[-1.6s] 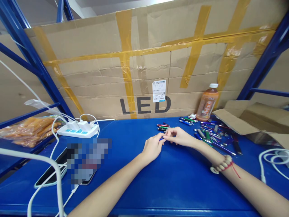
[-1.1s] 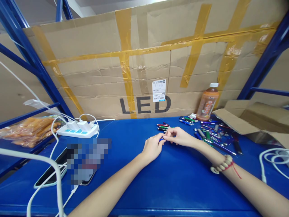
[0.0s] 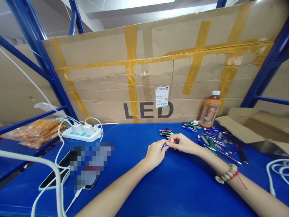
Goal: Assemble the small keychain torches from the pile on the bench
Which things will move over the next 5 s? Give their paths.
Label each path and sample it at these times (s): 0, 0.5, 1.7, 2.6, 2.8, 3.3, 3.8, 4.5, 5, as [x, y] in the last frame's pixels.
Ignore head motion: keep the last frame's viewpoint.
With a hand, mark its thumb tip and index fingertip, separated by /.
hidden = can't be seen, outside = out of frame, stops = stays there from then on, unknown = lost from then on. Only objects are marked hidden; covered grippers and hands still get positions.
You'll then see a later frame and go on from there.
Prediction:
left hand: [167, 146]/[170, 146] [167, 147]/[171, 145] [166, 141]/[169, 140] [166, 143]/[168, 145] [167, 144]/[168, 146] [166, 150]/[167, 149] [165, 145]/[167, 143] [165, 144]/[167, 140] [166, 142]/[169, 141]
right hand: [165, 144]/[172, 147] [165, 144]/[172, 148] [167, 139]/[167, 140] [168, 144]/[169, 144] [169, 145]/[170, 145] [161, 152]/[167, 152] [163, 143]/[162, 143] [164, 141]/[162, 140] [167, 137]/[168, 136]

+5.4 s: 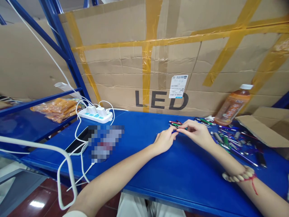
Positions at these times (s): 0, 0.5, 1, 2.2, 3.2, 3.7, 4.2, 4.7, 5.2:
left hand: [177, 132]/[179, 132] [177, 132]/[179, 131] [177, 132]/[178, 131] [176, 131]/[176, 129] [176, 132]/[178, 130] [175, 131]/[178, 131] [179, 133]/[183, 133] [178, 136]/[181, 134] [178, 138]/[180, 137]
right hand: [178, 130]/[179, 130] [179, 126]/[176, 123] [180, 127]/[177, 125] [178, 128]/[177, 126] [177, 130]/[176, 127] [178, 129]/[176, 127] [181, 133]/[181, 134] [181, 136]/[183, 138] [180, 138]/[184, 139]

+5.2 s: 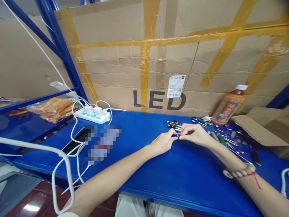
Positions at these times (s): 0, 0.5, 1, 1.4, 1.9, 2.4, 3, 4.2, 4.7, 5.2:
blue torch barrel: [175, 136] [172, 133] [172, 132] [172, 130] [173, 130] [173, 130] [175, 136] [174, 136] [174, 134] [174, 133]
metal torch end cap: [178, 136] hidden hidden hidden hidden [176, 129] [179, 136] hidden hidden hidden
left hand: [176, 138]/[178, 137] [174, 135]/[176, 135] [174, 133]/[175, 132] [174, 133]/[178, 128] [174, 131]/[178, 128] [173, 132]/[177, 131] [176, 138]/[179, 138] [177, 138]/[176, 137] [176, 136]/[176, 136] [176, 134]/[179, 132]
right hand: [178, 138]/[182, 139] [175, 133]/[181, 138] [175, 131]/[179, 134] [175, 130]/[179, 133] [176, 129]/[179, 133] [178, 131]/[176, 130] [180, 138]/[182, 140] [177, 135]/[184, 139] [175, 133]/[183, 137] [176, 132]/[181, 135]

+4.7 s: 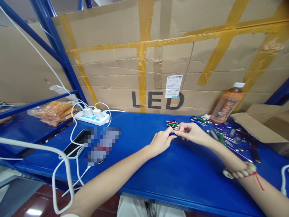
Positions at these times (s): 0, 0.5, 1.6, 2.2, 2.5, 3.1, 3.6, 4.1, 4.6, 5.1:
metal torch end cap: hidden hidden [176, 130] [176, 131] [176, 133] [175, 131] [176, 133] [176, 133] [223, 195] hidden
left hand: [175, 136]/[175, 136] [175, 134]/[177, 132] [174, 132]/[178, 129] [174, 133]/[177, 133] [174, 134]/[177, 135] [173, 134]/[176, 136] [175, 135]/[178, 137] [174, 134]/[178, 137] [175, 136]/[179, 136] [174, 130]/[174, 130]
right hand: [173, 132]/[182, 136] [174, 131]/[180, 134] [177, 131]/[177, 129] [176, 132]/[179, 134] [176, 134]/[178, 136] [175, 132]/[181, 135] [176, 134]/[177, 134] [175, 133]/[177, 134] [170, 133]/[173, 137] [171, 132]/[172, 135]

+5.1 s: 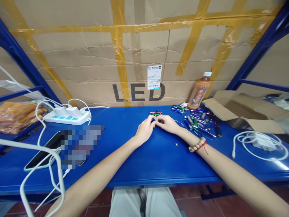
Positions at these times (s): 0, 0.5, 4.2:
blue torch barrel: [154, 121] [163, 132] hidden
left hand: [156, 120]/[157, 120] [159, 129]/[160, 128] unknown
right hand: [154, 122]/[155, 125] [163, 117]/[165, 119] unknown

